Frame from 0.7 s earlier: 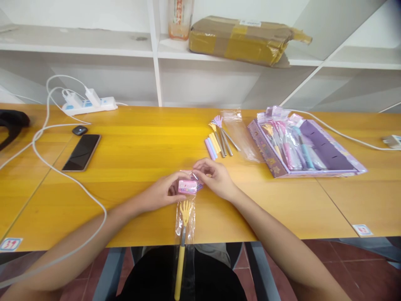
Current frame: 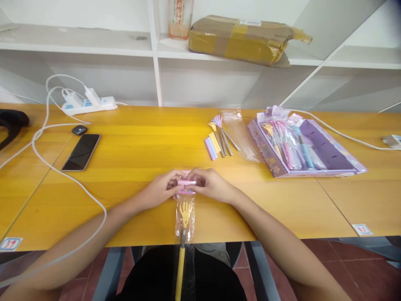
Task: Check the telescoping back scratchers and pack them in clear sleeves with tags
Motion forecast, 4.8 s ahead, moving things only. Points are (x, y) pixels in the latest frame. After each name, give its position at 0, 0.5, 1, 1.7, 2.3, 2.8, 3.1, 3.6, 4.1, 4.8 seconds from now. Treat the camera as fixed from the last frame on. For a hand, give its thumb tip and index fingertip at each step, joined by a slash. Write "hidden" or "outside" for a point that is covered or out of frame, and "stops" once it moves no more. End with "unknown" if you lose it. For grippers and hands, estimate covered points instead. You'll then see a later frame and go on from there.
yellow back scratcher in tagged clear sleeve: (184, 236) (188, 236) (186, 211) (279, 109) (283, 141) hidden hidden hidden hidden hidden
telescoping back scratcher with purple claw: (224, 136) (224, 136) (224, 136) (224, 136) (224, 136) (224, 136) (227, 132) (212, 134) (200, 141) (239, 143)
purple handle grip: (209, 150) (209, 150) (209, 150) (209, 150) (209, 150) (209, 150) (209, 150) (209, 150) (194, 158) (173, 169)
left hand: (186, 187)/(188, 179) (187, 191)/(187, 181) (184, 193)/(184, 170) (168, 160)/(168, 157) (170, 165)/(174, 163) (171, 167)/(174, 165) (172, 167)/(176, 167) (173, 168)/(176, 168) (176, 170)/(179, 171) (176, 170)/(178, 176)
right hand: (186, 188)/(188, 185) (186, 191)/(189, 191) (190, 184)/(191, 190) (270, 137)/(272, 131) (294, 130)/(297, 127) (226, 138)/(227, 139) (225, 141)/(227, 143) (218, 145)/(219, 143) (199, 154)/(203, 158) (210, 141)/(201, 154)

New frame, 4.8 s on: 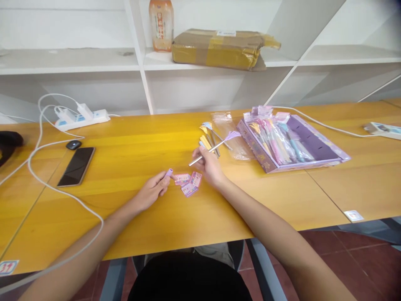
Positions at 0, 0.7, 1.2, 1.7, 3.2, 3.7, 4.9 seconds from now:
telescoping back scratcher with purple claw: (215, 148) (204, 156) (201, 157) (199, 160) (190, 163) (186, 167) (177, 167)
purple handle grip: (167, 176) (171, 182) stops
left hand: (169, 176)/(172, 182) (174, 182)/(173, 189) (174, 182)/(171, 191) (175, 182)/(171, 191) (174, 183)/(171, 192) (174, 183)/(171, 192) (173, 179)/(171, 189)
right hand: (199, 146)/(193, 158) (183, 164)/(185, 169) (180, 168)/(187, 172) (177, 173)/(182, 175) (208, 143)/(193, 158) (203, 149)/(186, 164) (191, 151)/(178, 167)

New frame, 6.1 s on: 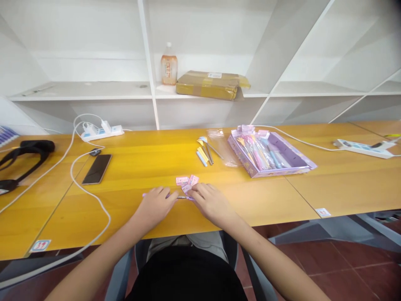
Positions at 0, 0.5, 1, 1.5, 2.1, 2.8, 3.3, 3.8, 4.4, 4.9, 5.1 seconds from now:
telescoping back scratcher with purple claw: (185, 197) (189, 194) (199, 196) (200, 198) (192, 204) (187, 208) (189, 205) (199, 211) (195, 209) (187, 209) (186, 207)
purple handle grip: (160, 196) (140, 199) (119, 202) (122, 204) (166, 208) (171, 211) (161, 209) (145, 213) (124, 218) (169, 210) (170, 209)
left hand: (173, 200)/(171, 199) (158, 198)/(154, 199) (123, 201)/(116, 206) (121, 201)/(118, 206) (161, 206)/(159, 210) (169, 207)/(165, 212) (155, 206)/(154, 212) unknown
right hand: (192, 197)/(188, 194) (220, 194)/(212, 192) (271, 190)/(262, 189) (265, 194)/(266, 194) (214, 203)/(211, 204) (196, 204)/(197, 212) (213, 202)/(210, 205) (274, 200)/(273, 202) (259, 201)/(257, 202) (202, 205)/(203, 212) (195, 204)/(196, 213)

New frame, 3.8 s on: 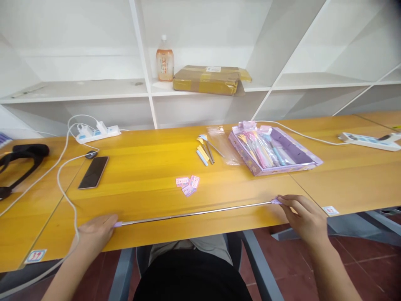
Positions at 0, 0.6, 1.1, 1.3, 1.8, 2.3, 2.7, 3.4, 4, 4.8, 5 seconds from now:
telescoping back scratcher with purple claw: (200, 212) (197, 212) (188, 212) (187, 210) (187, 211) (187, 209) (188, 200) (192, 204) (194, 206) (197, 216) (197, 215)
purple handle grip: (144, 217) (123, 223) (169, 214) (171, 213) (169, 212) (170, 211) (108, 212) (114, 219) (123, 222) (181, 221) (180, 220)
right hand: (280, 200)/(278, 202) (263, 201)/(261, 202) (203, 208)/(205, 215) (196, 207)/(198, 216) (196, 206)/(199, 214) (197, 204)/(199, 212) (251, 192)/(252, 193) (258, 193)/(258, 193) (260, 191)/(259, 192) (211, 212)/(208, 217) (208, 211)/(205, 216)

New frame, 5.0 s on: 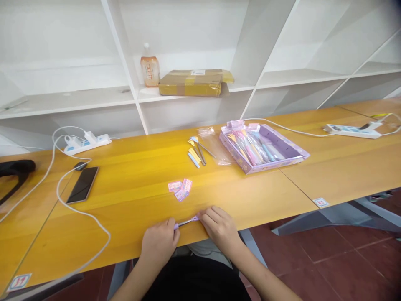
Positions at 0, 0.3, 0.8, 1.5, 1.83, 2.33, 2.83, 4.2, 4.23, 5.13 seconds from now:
telescoping back scratcher with purple claw: (190, 220) (187, 214) (152, 157) (163, 160) (170, 164) (191, 155) (165, 182) (143, 172) (142, 172) (137, 173)
purple handle grip: (175, 227) (170, 221) (147, 172) (156, 176) (160, 185) (177, 177) hidden (168, 176) (167, 176) (159, 182)
clear plastic sleeve: (214, 146) (214, 146) (213, 144) (179, 150) (160, 166) (144, 162) (124, 166) (124, 168) (124, 167) (136, 172)
left hand: (173, 228)/(172, 231) (169, 221)/(170, 230) (150, 170)/(151, 171) (160, 180)/(163, 180) (169, 190)/(170, 192) (163, 185)/(162, 189) (139, 171)/(139, 174) (137, 170)/(137, 173) (138, 170)/(138, 173) (146, 174)/(146, 175)
right hand: (201, 216)/(198, 220) (194, 210)/(197, 210) (218, 153)/(223, 150) (187, 166)/(186, 166) (173, 181)/(171, 182) (184, 166)/(183, 168) (174, 186)/(172, 191) (179, 178)/(175, 177) (179, 179)/(175, 177) (175, 194)/(172, 189)

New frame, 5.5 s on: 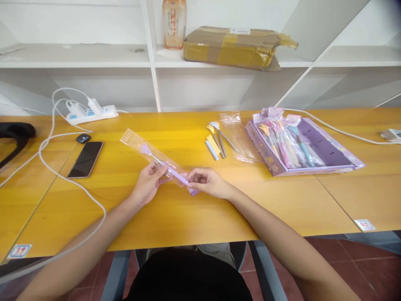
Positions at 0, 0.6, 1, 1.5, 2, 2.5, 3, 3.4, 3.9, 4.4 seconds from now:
telescoping back scratcher with purple claw: (152, 156) (152, 150) (151, 147) (159, 150) (158, 150) (159, 150) (165, 181) (171, 190) (179, 205) (181, 211)
purple handle grip: (178, 176) (175, 174) (169, 171) (176, 175) (178, 177) (179, 179) (179, 216) (181, 229) (184, 249) (183, 256)
clear plastic sleeve: (155, 158) (157, 156) (158, 156) (163, 156) (162, 156) (162, 154) (172, 194) (178, 209) (183, 226) (184, 233)
left hand: (168, 166)/(166, 166) (179, 179)/(177, 174) (173, 172)/(171, 170) (182, 183)/(180, 178) (183, 187)/(182, 177) (185, 189)/(183, 182) (158, 163)/(157, 161) (162, 161)/(162, 168) (171, 167)/(169, 180) (175, 172)/(173, 181)
right hand: (187, 188)/(189, 184) (183, 189)/(183, 187) (187, 189)/(184, 178) (187, 187)/(187, 185) (186, 182)/(187, 174) (186, 184)/(187, 185) (188, 230)/(188, 226) (198, 179)/(195, 170) (203, 188)/(200, 175) (201, 175)/(199, 170)

